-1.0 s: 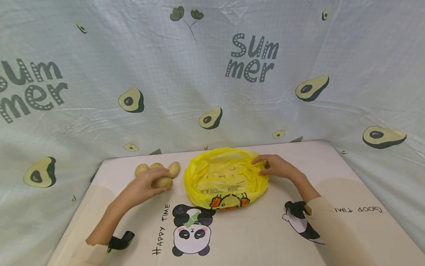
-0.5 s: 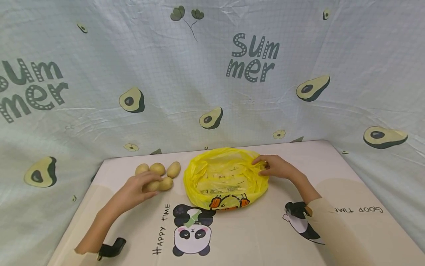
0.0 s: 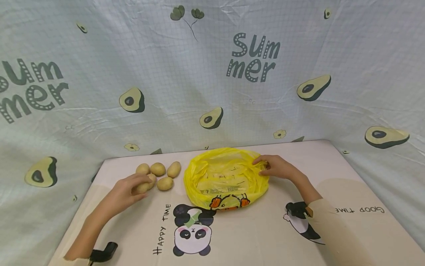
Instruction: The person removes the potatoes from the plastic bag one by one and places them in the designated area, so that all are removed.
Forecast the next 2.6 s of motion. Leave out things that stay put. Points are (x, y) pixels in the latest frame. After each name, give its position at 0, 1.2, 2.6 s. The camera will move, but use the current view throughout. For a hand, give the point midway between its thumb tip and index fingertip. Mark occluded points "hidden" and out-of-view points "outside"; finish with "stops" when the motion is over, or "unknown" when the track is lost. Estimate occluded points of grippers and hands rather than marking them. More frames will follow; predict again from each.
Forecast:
small yellow potato: (141, 188) (123, 195) (124, 198)
left hand: (147, 189) (127, 197) (126, 198)

